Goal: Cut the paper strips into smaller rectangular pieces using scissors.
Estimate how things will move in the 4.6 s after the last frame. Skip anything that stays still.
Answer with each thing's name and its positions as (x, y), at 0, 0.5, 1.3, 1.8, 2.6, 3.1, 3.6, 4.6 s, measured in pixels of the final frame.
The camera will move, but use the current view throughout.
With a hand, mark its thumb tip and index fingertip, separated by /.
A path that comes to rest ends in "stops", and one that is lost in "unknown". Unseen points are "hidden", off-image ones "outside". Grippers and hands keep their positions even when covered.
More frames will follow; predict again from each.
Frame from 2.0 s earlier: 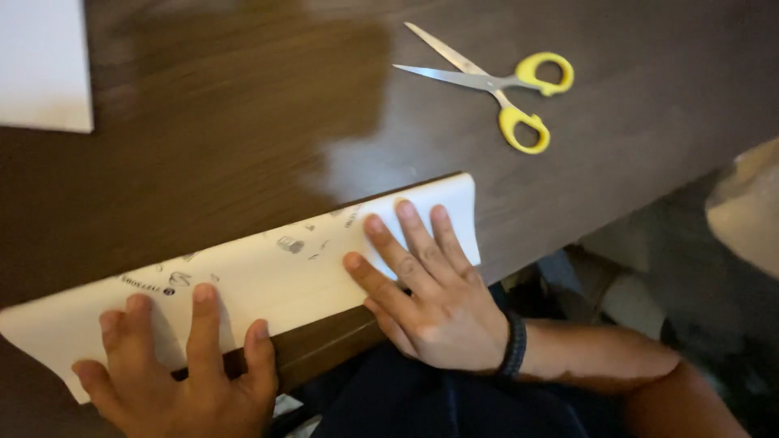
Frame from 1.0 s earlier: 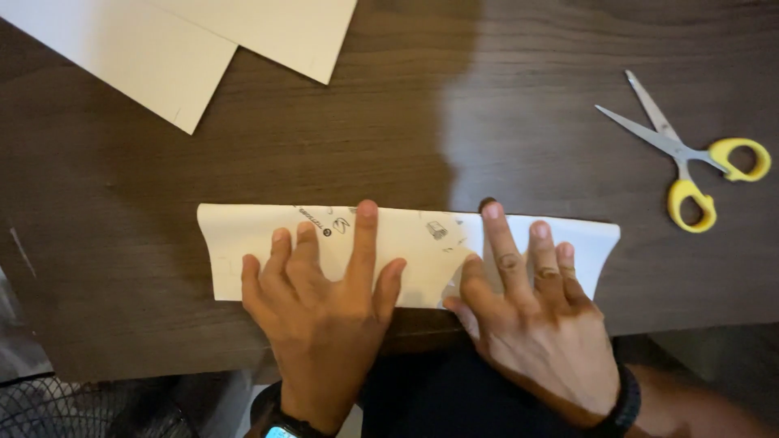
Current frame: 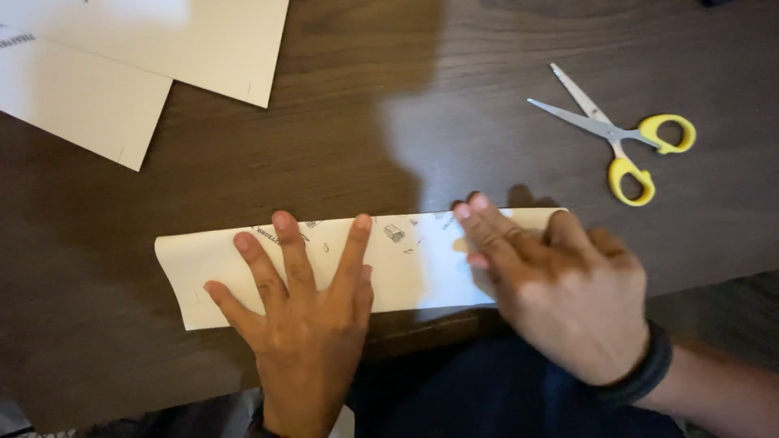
yellow-handled scissors: (615, 135) (615, 135) (615, 135) (621, 176) (659, 356) (646, 353) (616, 336) (651, 344)
large white paper sheet: (371, 265) (371, 266) (388, 318) (297, 242) outside outside outside outside
left hand: (360, 260)/(365, 217) (294, 250)/(278, 216) (344, 298)/(366, 262) (223, 283)/(119, 175) unknown
right hand: (471, 246)/(469, 203) (554, 233)/(543, 199) outside/(759, 170) (631, 219)/(638, 169) outside/(600, 325) outside/(601, 338) (628, 427)/(585, 324) outside/(538, 401)

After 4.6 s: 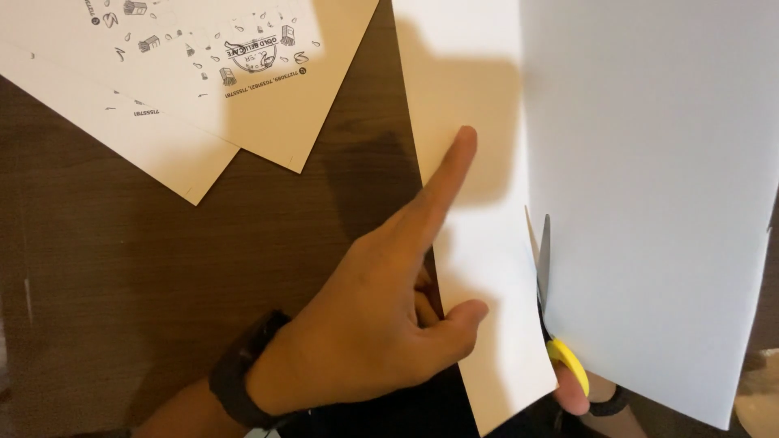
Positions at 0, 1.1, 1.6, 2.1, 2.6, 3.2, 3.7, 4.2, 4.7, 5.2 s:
yellow-handled scissors: (544, 322) hidden (533, 305) (566, 302) (560, 285) (553, 299) (545, 301) (550, 313) (597, 318) (653, 286)
large white paper sheet: (572, 183) (573, 194) (505, 124) (484, 125) (524, 136) (530, 150) (554, 150) (602, 160) (652, 156) (677, 138)
left hand: (478, 312)/(463, 134) (477, 338)/(463, 159) (424, 195)/(392, 80) (451, 226)/(415, 101) (506, 304)/(486, 168) (505, 328)/(484, 201) (479, 223)/(454, 254) (496, 278)/(468, 296) (528, 331)/(519, 313) (638, 231)/(550, 265)

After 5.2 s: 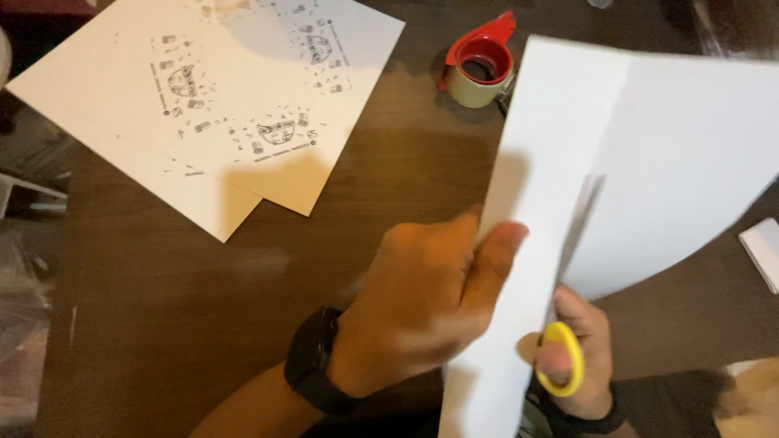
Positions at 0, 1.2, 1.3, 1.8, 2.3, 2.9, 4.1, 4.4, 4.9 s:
yellow-handled scissors: (559, 292) outside outside outside (465, 385) (459, 359) (509, 384) (457, 374) (452, 359)
large white paper sheet: (602, 195) (749, 271) (739, 262) (676, 225) stops
narrow white paper strip: hidden hidden hidden (618, 280) (390, 310) (374, 317) (393, 303) (398, 308) (408, 317)
left hand: (509, 237)/(471, 270) outside/(726, 366) outside/(755, 342) (625, 276)/(607, 247) (381, 282)/(358, 292) (391, 287)/(368, 302) (384, 278)/(359, 293) (389, 282)/(367, 297) (402, 301)/(381, 311)
right hand: (556, 358)/(517, 303) outside outside outside/(757, 280) outside/(444, 391) (455, 409)/(437, 367) (507, 409)/(484, 373) (456, 418)/(441, 394) (447, 410)/(437, 381)

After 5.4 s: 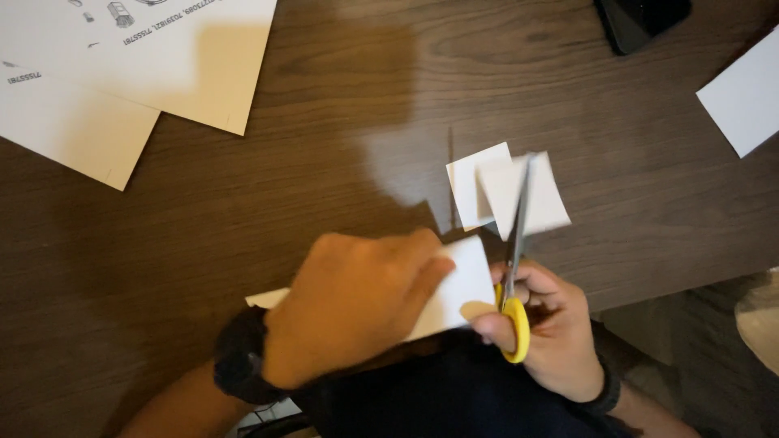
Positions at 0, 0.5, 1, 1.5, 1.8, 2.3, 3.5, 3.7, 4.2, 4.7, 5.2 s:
yellow-handled scissors: (510, 274) (516, 310) (485, 301) (491, 300) (516, 278) (556, 266) (489, 300) (496, 302) (477, 316) stops
narrow white paper strip: (432, 292) (412, 199) (436, 249) (427, 279) (439, 280) (447, 198) (429, 270) (407, 219) (435, 252) (428, 257) (419, 284)
left hand: (444, 265)/(415, 268) (364, 189)/(340, 216) (403, 225)/(373, 245) (418, 244)/(388, 259) (429, 253)/(399, 263) (379, 207)/(381, 218) (420, 248)/(407, 259) (385, 220)/(397, 219) (413, 245)/(416, 250) (403, 248)/(408, 251) (402, 270)/(389, 281)
right hand: (479, 322)/(488, 289) (521, 367)/(490, 314) (489, 374)/(463, 320) (493, 360)/(469, 316) (507, 339)/(491, 296) (549, 338)/(525, 286) (488, 364)/(470, 317) (502, 369)/(468, 317) (486, 383)/(452, 325) (486, 384)/(459, 329) (485, 384)/(453, 322)

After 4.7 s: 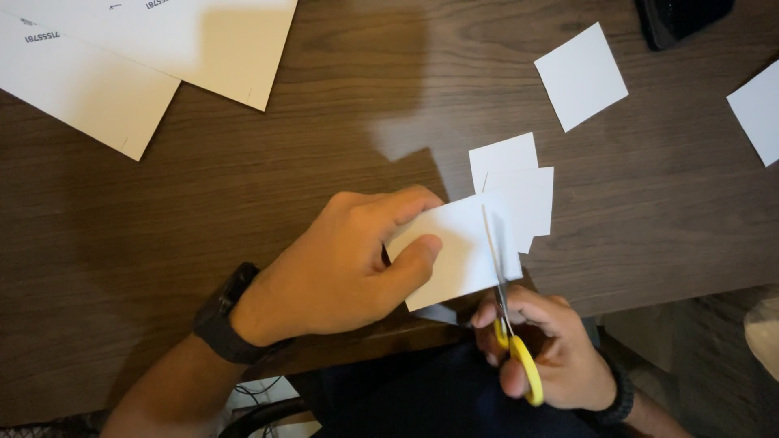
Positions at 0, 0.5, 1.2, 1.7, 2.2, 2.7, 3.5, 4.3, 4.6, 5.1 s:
yellow-handled scissors: (504, 310) (510, 316) (755, 227) outside outside outside (764, 169) (569, 362) (566, 354) (579, 349)
large white paper sheet: (757, 112) (757, 112) (757, 112) outside outside (540, 78) (284, 111) (404, 302) (428, 317) (467, 305)
narrow white paper strip: (453, 252) (442, 279) (477, 246) (514, 211) (541, 195) (563, 186) (563, 186) hidden hidden hidden
thin paper sliver: hidden (501, 255) (457, 131) hidden hidden hidden hidden hidden hidden hidden
left hand: (434, 241)/(436, 245) (430, 263)/(414, 274) (476, 241)/(484, 204) (513, 211)/(514, 181) (549, 198)/(550, 168) (501, 165)/(490, 155) (386, 150)/(385, 161) (531, 319)/(524, 297) (541, 315)/(514, 368) (551, 320)/(523, 387)
right hand: (510, 384)/(480, 327) (508, 384)/(473, 320) (733, 219)/(746, 207) (775, 126)/outside outside outside (700, 234)/(657, 159) outside/(501, 334) outside/(508, 352) outside/(517, 367)

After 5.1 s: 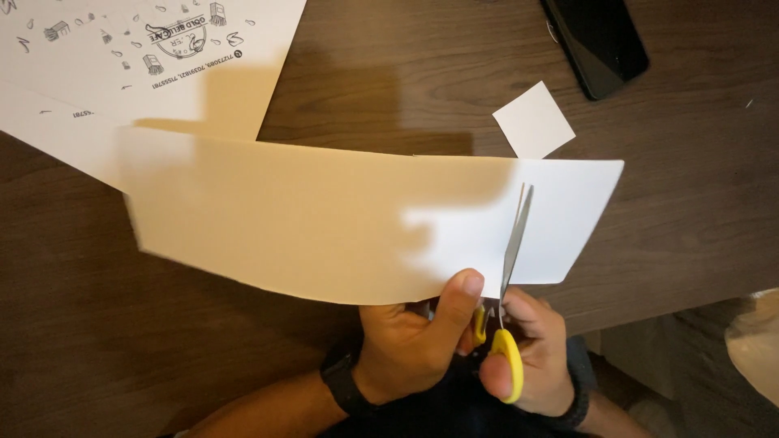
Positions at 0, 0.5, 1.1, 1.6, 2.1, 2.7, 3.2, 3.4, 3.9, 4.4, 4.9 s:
yellow-handled scissors: (503, 298) (512, 295) (505, 286) (495, 288) (636, 200) (724, 241) (726, 82) (725, 71) (752, 58) stops
large white paper sheet: (371, 223) (402, 232) (390, 232) (337, 214) (319, 142) outside (717, 42) stops
small white paper piece: (533, 120) (533, 120) (533, 120) (533, 120) (533, 120) (533, 120) (533, 120) (533, 120) (481, 139) (462, 145) (421, 116)
small white paper piece: (490, 221) (490, 221) (490, 221) (490, 221) (490, 221) (490, 221) (490, 221) (490, 221) (490, 221) (490, 221) (464, 183)
small printed paper piece: hidden hidden hidden hidden hidden hidden (618, 72) (618, 72) (575, 158) (515, 192) (535, 204)
left hand: (477, 275)/(461, 336) (484, 284)/(469, 329) (479, 281)/(467, 327) (442, 265)/(423, 262) (454, 259)/(455, 234) (728, 66)/(678, 72) (555, 176)/(579, 140) (523, 191)/(547, 148) (459, 166)/(461, 107) (451, 159)/(463, 113) (418, 103)/(411, 76)
right hand: (496, 381)/(470, 338) (500, 370)/(473, 318) (495, 361)/(470, 318) (504, 365)/(461, 301) (601, 228)/(641, 210) (693, 262)/(711, 247) (712, 101)/(731, 90) (720, 94)/(718, 89) (572, 181)/(577, 163) (463, 261)/(504, 194) (485, 245)/(502, 200)

